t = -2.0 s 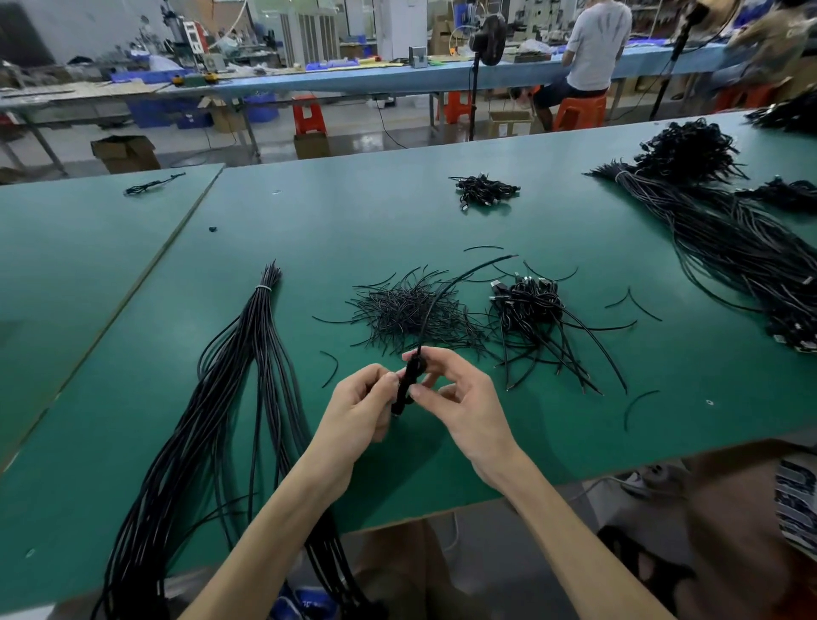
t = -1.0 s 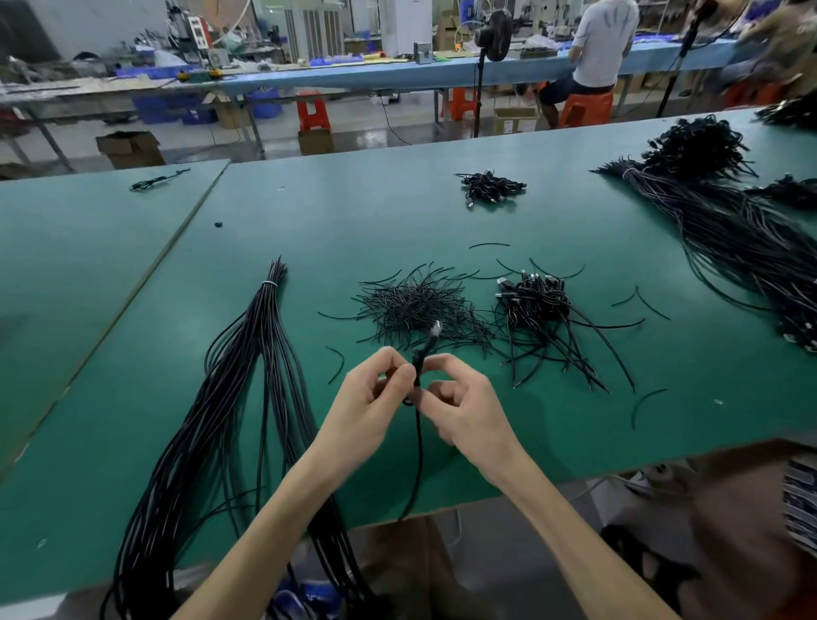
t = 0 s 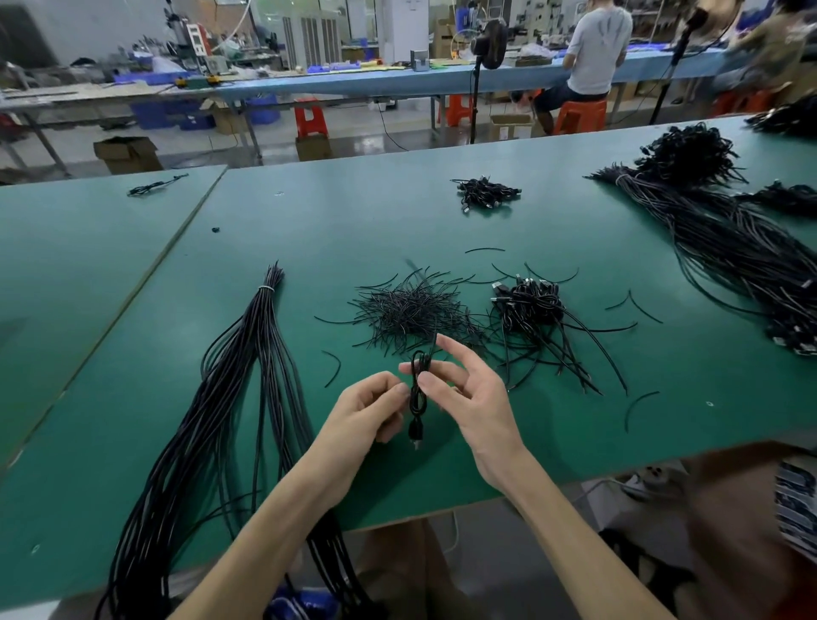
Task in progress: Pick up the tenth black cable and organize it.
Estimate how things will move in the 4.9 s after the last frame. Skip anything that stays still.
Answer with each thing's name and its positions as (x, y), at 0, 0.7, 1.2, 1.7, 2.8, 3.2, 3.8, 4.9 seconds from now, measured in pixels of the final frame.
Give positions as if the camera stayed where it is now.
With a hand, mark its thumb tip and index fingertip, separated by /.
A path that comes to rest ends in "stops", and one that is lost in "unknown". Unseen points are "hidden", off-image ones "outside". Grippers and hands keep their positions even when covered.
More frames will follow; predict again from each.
black USB cable: (417, 390) (398, 363) (438, 389) (427, 399) (421, 402) (414, 413) (411, 379) (439, 353)
left hand: (405, 385)/(396, 412) (388, 344)/(383, 364) (431, 397)/(422, 422) (416, 404)/(409, 410) (417, 405)/(415, 406) (423, 420)/(409, 421) (412, 356)/(402, 379) (410, 347)/(412, 340)
right hand: (419, 372)/(433, 335) (423, 395)/(395, 387) (425, 388)/(402, 359) (439, 379)/(409, 364) (417, 390)/(410, 371) (409, 403)/(403, 394) (422, 394)/(406, 380) (465, 352)/(440, 343)

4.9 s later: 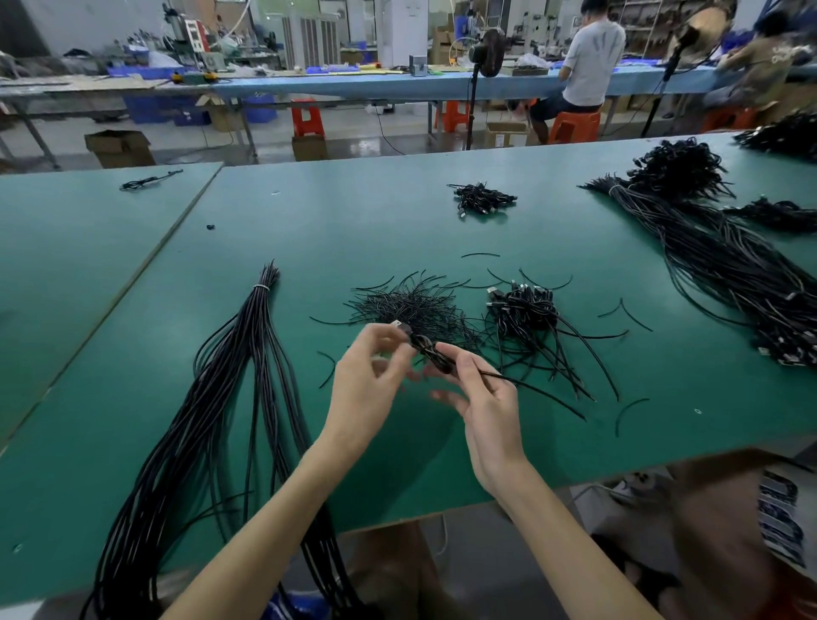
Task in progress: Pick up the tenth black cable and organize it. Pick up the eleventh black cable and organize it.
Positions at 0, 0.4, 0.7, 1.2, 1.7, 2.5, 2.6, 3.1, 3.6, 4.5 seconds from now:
black USB cable: (435, 357) (431, 354) (470, 307) (526, 318) hidden hidden hidden hidden hidden hidden
black USB cable: hidden hidden hidden hidden hidden hidden hidden hidden (391, 458) (418, 427)
bundle of long black cables: (217, 405) (217, 405) (217, 405) (217, 405) (217, 405) (218, 412) (218, 415) (218, 417) (235, 414) (248, 414)
left hand: (406, 350)/(409, 343) (420, 332)/(426, 342) (472, 290)/(469, 305) (497, 308)/(503, 313) (396, 331)/(386, 308) (265, 357)/(256, 340) (265, 367)/(257, 342) (260, 359)/(270, 360) (371, 344)/(368, 347) (296, 322)/(286, 299)
right hand: (461, 356)/(437, 346) (462, 352)/(439, 347) (419, 370)/(400, 395) (409, 390)/(402, 404) (406, 386)/(397, 399) (409, 394)/(397, 400) (409, 395)/(398, 401) (409, 398)/(398, 401) (384, 399)/(383, 379) (403, 409)/(386, 399)

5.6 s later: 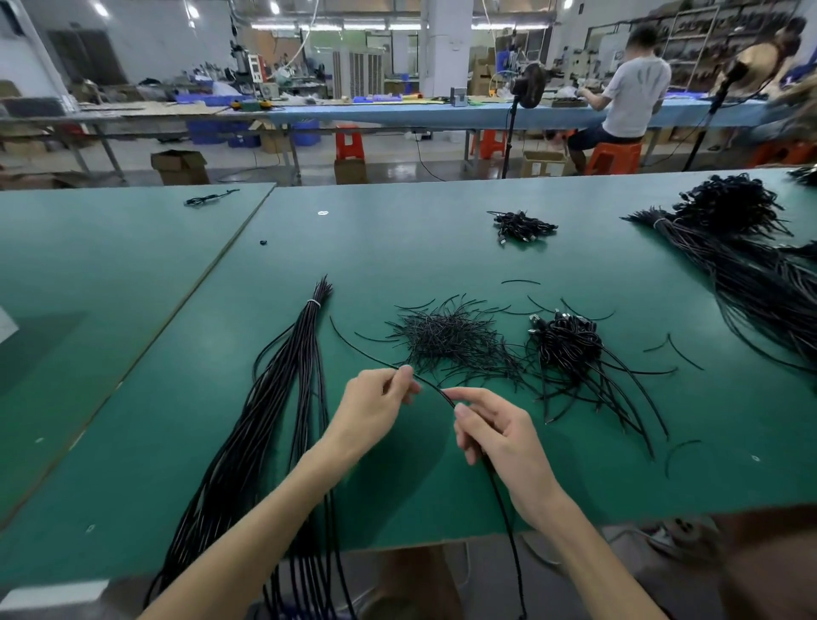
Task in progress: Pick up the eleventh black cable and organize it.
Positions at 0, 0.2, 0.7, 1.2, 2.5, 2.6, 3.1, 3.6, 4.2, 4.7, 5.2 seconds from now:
black USB cable: (479, 444) (473, 460) (470, 379) (497, 393) (470, 402) (469, 400) (455, 408) (455, 407) (480, 392) (496, 399) (476, 413)
left hand: (407, 365)/(419, 390) (418, 357)/(427, 375) (407, 337)/(408, 333) (365, 343)/(390, 348) (377, 351)/(376, 393) (370, 349)/(373, 390) (366, 353)/(378, 373) (359, 351)/(360, 369) (440, 423)/(434, 443) (437, 413)/(441, 405) (425, 388)/(444, 382)
right hand: (456, 410)/(444, 396) (442, 419)/(432, 402) (478, 393)/(466, 412) (486, 398)/(479, 398) (453, 408)/(456, 411) (455, 407)/(458, 410) (435, 422)/(445, 420) (435, 422)/(444, 428) (461, 398)/(452, 411) (479, 389)/(451, 397) (448, 411)/(434, 394)

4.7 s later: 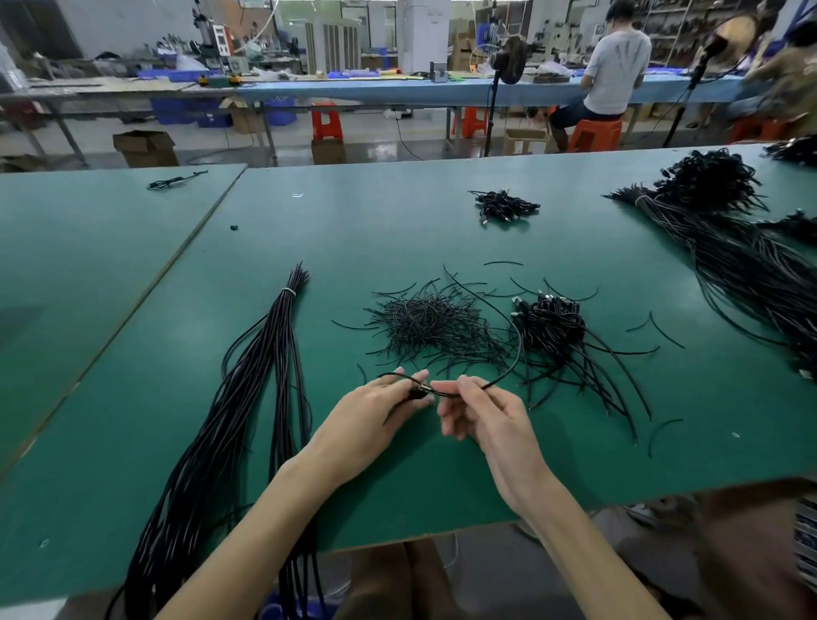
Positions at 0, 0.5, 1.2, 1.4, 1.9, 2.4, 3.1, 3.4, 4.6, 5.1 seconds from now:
black USB cable: (479, 387) (459, 402) (446, 369) (470, 378) (436, 431) (443, 417) (400, 407) (386, 419) (396, 384) (395, 400)
left hand: (419, 403)/(424, 394) (406, 378)/(425, 371) (358, 347)/(381, 371) (396, 397)/(405, 438) (385, 420)/(385, 466) (408, 415)/(421, 422) (376, 359)/(413, 366) (346, 338)/(347, 379) (393, 378)/(397, 369) (388, 371)/(418, 393)
right hand: (462, 378)/(432, 387) (430, 402)/(415, 384) (435, 396)/(428, 389) (412, 425)/(412, 366) (403, 445)/(402, 444) (427, 407)/(428, 414) (408, 415)/(396, 432) (393, 421)/(419, 445) (421, 408)/(400, 414) (407, 420)/(395, 436)

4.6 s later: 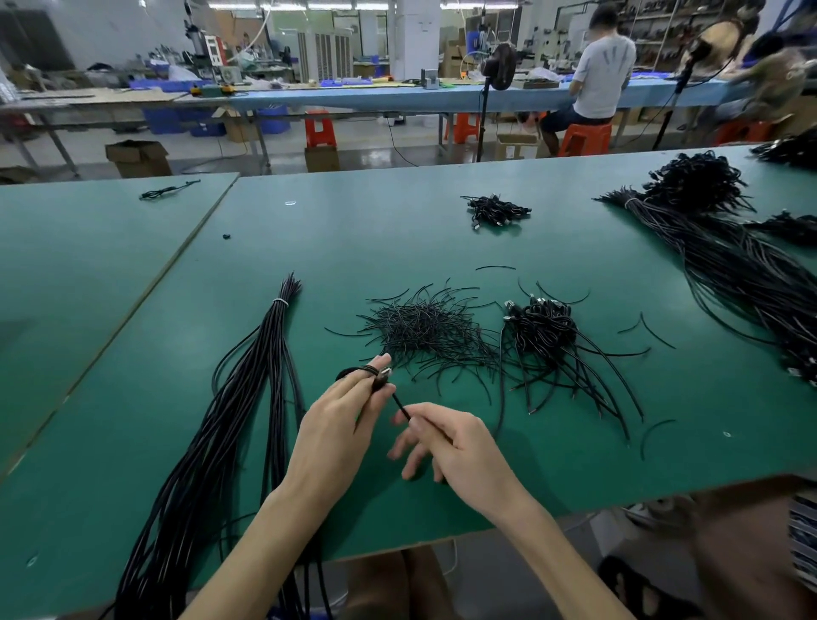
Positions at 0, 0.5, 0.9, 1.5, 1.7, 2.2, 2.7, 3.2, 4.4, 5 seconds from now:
black USB cable: (389, 392) (388, 408) (380, 415) (383, 414) (396, 407) (385, 410) stops
left hand: (386, 386)/(390, 377) (381, 379)/(412, 401) (355, 363)/(346, 409) (375, 387)/(371, 434) (400, 415)/(405, 430) (385, 392)/(403, 397) (381, 384)/(387, 423) (381, 391)/(390, 428) (391, 418)/(394, 418) (395, 420)/(396, 395)
right hand: (415, 415)/(394, 422) (401, 428)/(390, 444) (389, 439)/(406, 452) (416, 411)/(418, 425) (420, 408)/(412, 418) (383, 445)/(391, 379) (389, 442)/(382, 391) (394, 435)/(393, 378) (391, 428)/(394, 382) (402, 424)/(402, 377)

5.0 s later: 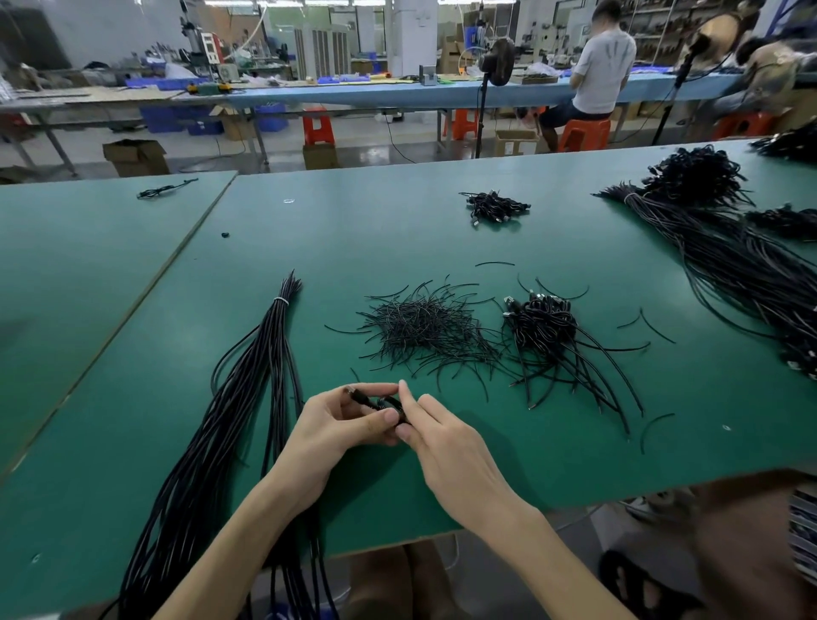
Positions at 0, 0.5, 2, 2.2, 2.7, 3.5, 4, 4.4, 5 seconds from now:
black USB cable: (387, 407) (380, 411) (384, 409) (387, 410) (382, 413) (401, 417) (402, 420) (401, 423) (404, 411)
black twist tie: hidden hidden hidden hidden hidden hidden hidden (377, 363) (350, 394)
left hand: (395, 416)/(396, 391) (395, 415)/(400, 407) (396, 414)/(397, 402) (397, 418)/(399, 398) (397, 417)/(399, 412) (389, 362)/(389, 378) (398, 354)/(391, 359) (378, 363)/(369, 380) (371, 351)/(365, 348)
right hand: (402, 420)/(402, 373) (404, 424)/(394, 375) (406, 417)/(396, 431) (407, 416)/(395, 433) (405, 415)/(399, 442) (412, 411)/(405, 429) (413, 412)/(406, 431) (410, 413)/(404, 430) (415, 404)/(408, 425)

